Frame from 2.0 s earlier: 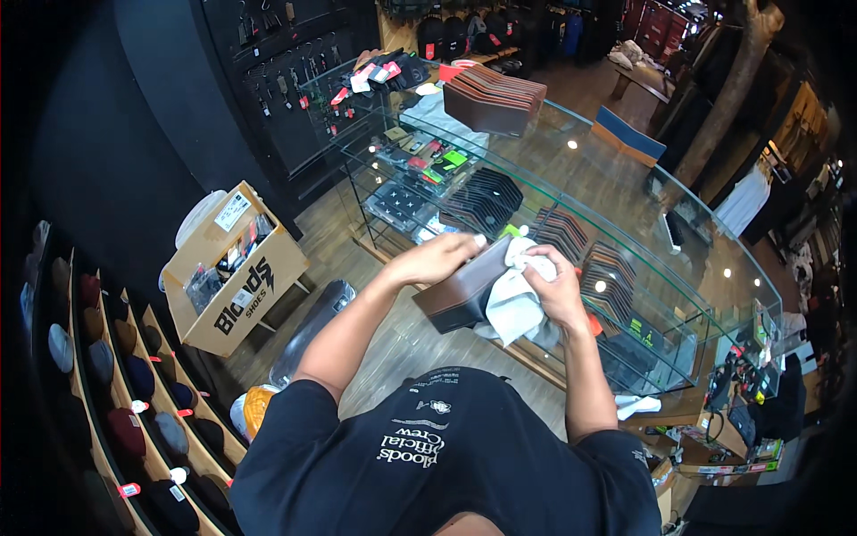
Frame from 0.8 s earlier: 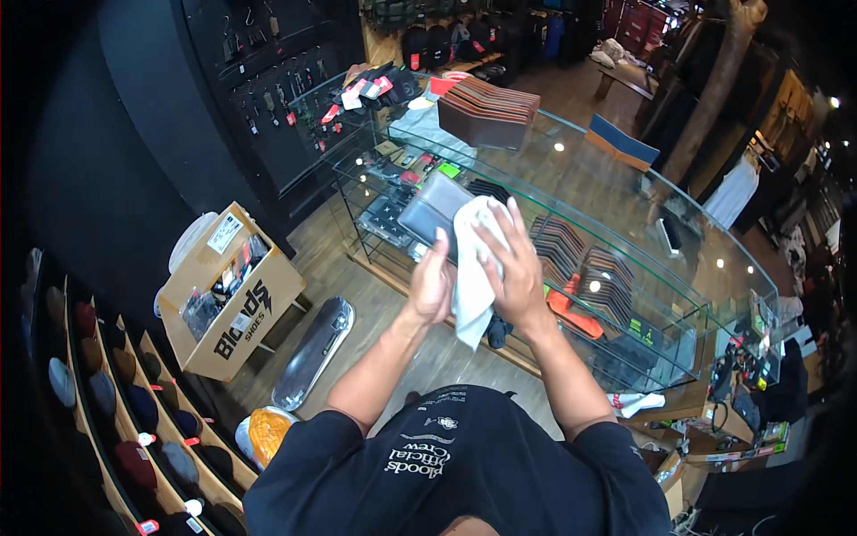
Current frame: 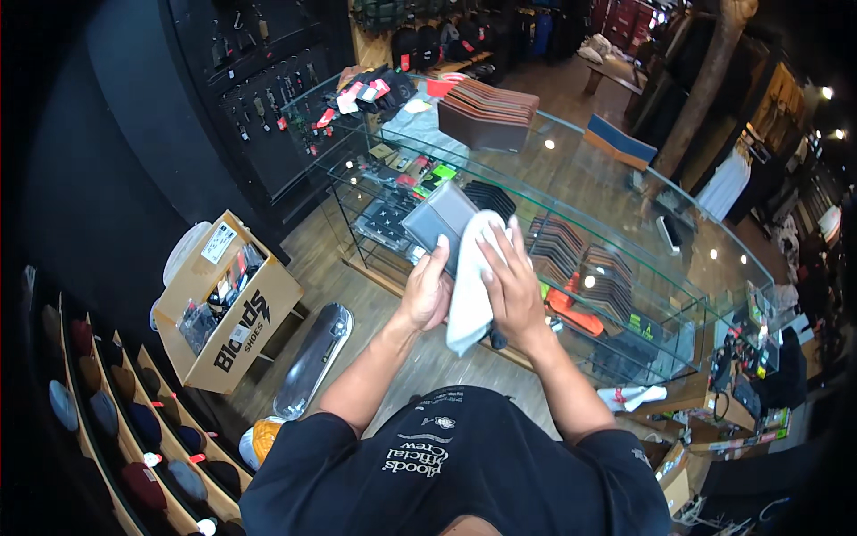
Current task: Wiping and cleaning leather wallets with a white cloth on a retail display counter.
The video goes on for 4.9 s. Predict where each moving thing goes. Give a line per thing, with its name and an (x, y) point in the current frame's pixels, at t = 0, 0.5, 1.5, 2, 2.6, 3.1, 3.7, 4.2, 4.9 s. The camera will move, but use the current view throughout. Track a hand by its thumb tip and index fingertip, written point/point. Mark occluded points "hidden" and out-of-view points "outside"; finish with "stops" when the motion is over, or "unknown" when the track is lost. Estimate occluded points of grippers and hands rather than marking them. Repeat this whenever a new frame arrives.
white cloth: (473, 281) (441, 274) (430, 282) (498, 278) (549, 291) (547, 291) (519, 196) (519, 199) (557, 201)
dark brown and black wallet: (441, 221) (422, 236) (454, 244) (472, 248) (504, 253) (494, 216) (469, 145) (482, 141) (482, 141)
left hand: (439, 241)/(472, 243) (410, 251)/(455, 249) (438, 276)/(449, 242) (480, 280)/(497, 255) (472, 251)/(515, 222) (460, 182)/(481, 169) (449, 155)/(418, 122) (472, 163)/(438, 121) (499, 157)/(489, 117)
right hand: (487, 270)/(481, 241) (451, 256)/(449, 223) (434, 272)/(431, 235) (503, 269)/(502, 231) (570, 258)/(557, 249) (547, 247)/(545, 249) (518, 153)/(527, 148) (523, 160)/(536, 160) (585, 164)/(595, 166)

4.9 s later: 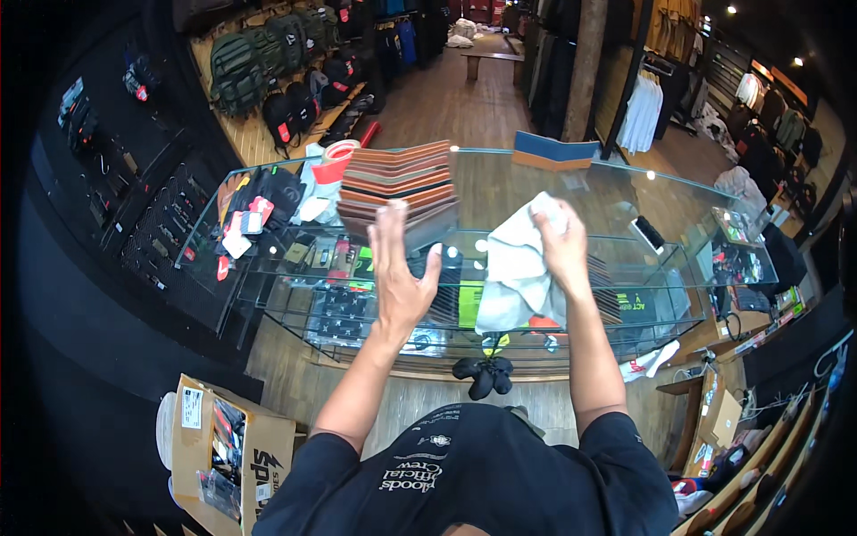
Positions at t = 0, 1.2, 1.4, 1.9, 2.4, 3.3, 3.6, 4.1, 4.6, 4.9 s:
white cloth: (520, 265) (587, 246) (571, 259) (478, 385) (506, 403) (523, 348) (490, 413) (483, 432) (452, 415) (482, 463)
blue and tan wallet: (554, 153) (543, 198) (521, 302) (460, 432) (476, 380) (450, 351) (438, 368) (429, 398) (399, 383) (428, 407)
left hand: (435, 248)/(404, 206) (525, 182)/(510, 187) (518, 261)/(506, 268) (470, 377)/(464, 387) (443, 355)/(444, 341) (466, 370)/(478, 326) (430, 382)/(484, 325) (403, 396)/(471, 357) (423, 411)/(463, 365) (386, 410)/(446, 361)
right hand: (537, 211)/(546, 202) (607, 252)/(609, 237) (565, 298)/(568, 256) (479, 369)/(480, 347) (506, 371)/(500, 351) (536, 373)/(523, 346) (512, 413)/(496, 398) (528, 429)/(497, 424) (492, 436)/(466, 424) (520, 446)/(491, 447)

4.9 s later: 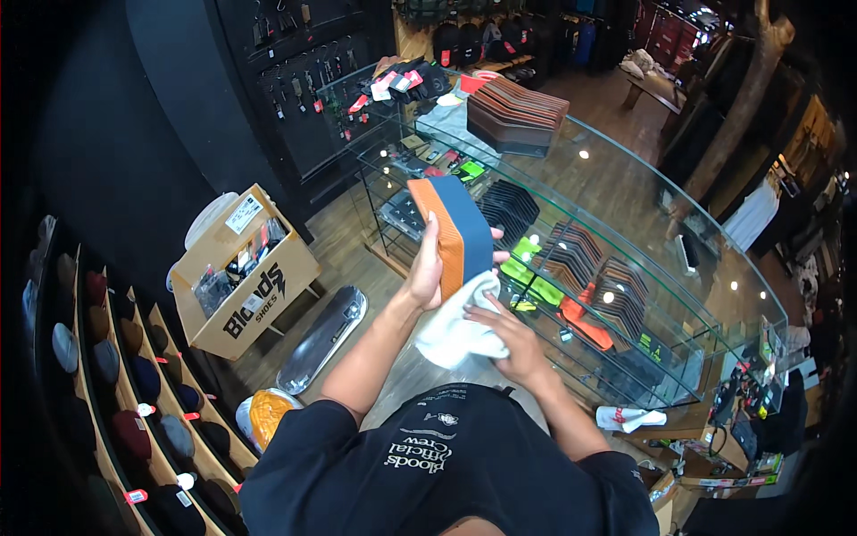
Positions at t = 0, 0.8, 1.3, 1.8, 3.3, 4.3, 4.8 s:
white cloth: (458, 328) (553, 230) (539, 241) (548, 204) (455, 260) (474, 273) (487, 264)
blue and tan wallet: (455, 234) (493, 259) (493, 299) (512, 284) (409, 225) (433, 236) (453, 239)
left hand: (427, 213)/(487, 220) (479, 245)/(513, 252) (491, 251)/(518, 255) (497, 264)/(531, 288) (426, 263)/(447, 248) (445, 265)/(456, 257) (463, 276)/(474, 262)
right hand: (495, 341)/(475, 313) (560, 211)/(557, 201) (565, 202)/(561, 197) (557, 190)/(563, 177) (463, 305)/(455, 267) (467, 301)/(457, 249) (476, 292)/(478, 252)

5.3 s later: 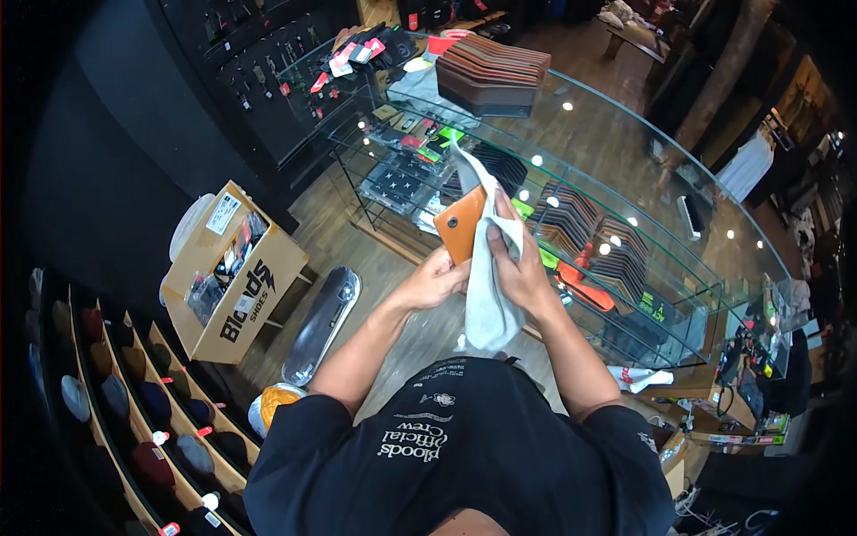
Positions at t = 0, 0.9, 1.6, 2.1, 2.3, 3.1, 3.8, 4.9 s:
white cloth: (490, 268) (554, 284) (546, 166) (629, 150) (598, 159) stops
blue and tan wallet: (462, 225) (524, 212) (479, 122) (483, 111) (483, 111) (483, 111) (420, 93) (488, 56)
stack of brown leather wallets: (491, 72) (491, 72) (491, 72) (491, 72) (491, 72) (495, 75) (476, 100) (486, 105)
left hand: (471, 257)/(484, 246) (502, 241)/(505, 180) (440, 122)/(429, 110) (446, 113)/(434, 95) (455, 117)/(429, 79) (490, 136)/(444, 92) (424, 93)/(438, 68) (475, 48)/(486, 64)
right hand: (487, 233)/(495, 192) (562, 245)/(557, 224) (538, 133)/(550, 117) (655, 115)/(667, 97) (553, 134)/(593, 96) (509, 49)/(522, 48) (522, 82)/(523, 100) (464, 112)/(481, 116)

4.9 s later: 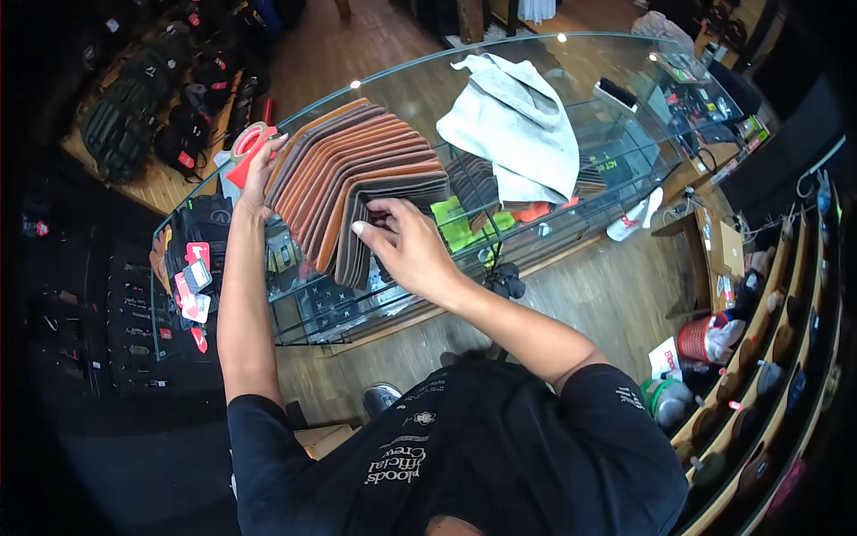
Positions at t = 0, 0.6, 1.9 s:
blue and tan wallet: (305, 138) (321, 256) hidden
stack of brown leather wallets: (351, 185) (393, 305) (628, 219)
left hand: (276, 141)/(303, 144) (291, 272)/(316, 249) (619, 181)/(617, 184)
right hand: (360, 228)/(371, 208) (444, 383)/(443, 346) (637, 249)/(638, 239)

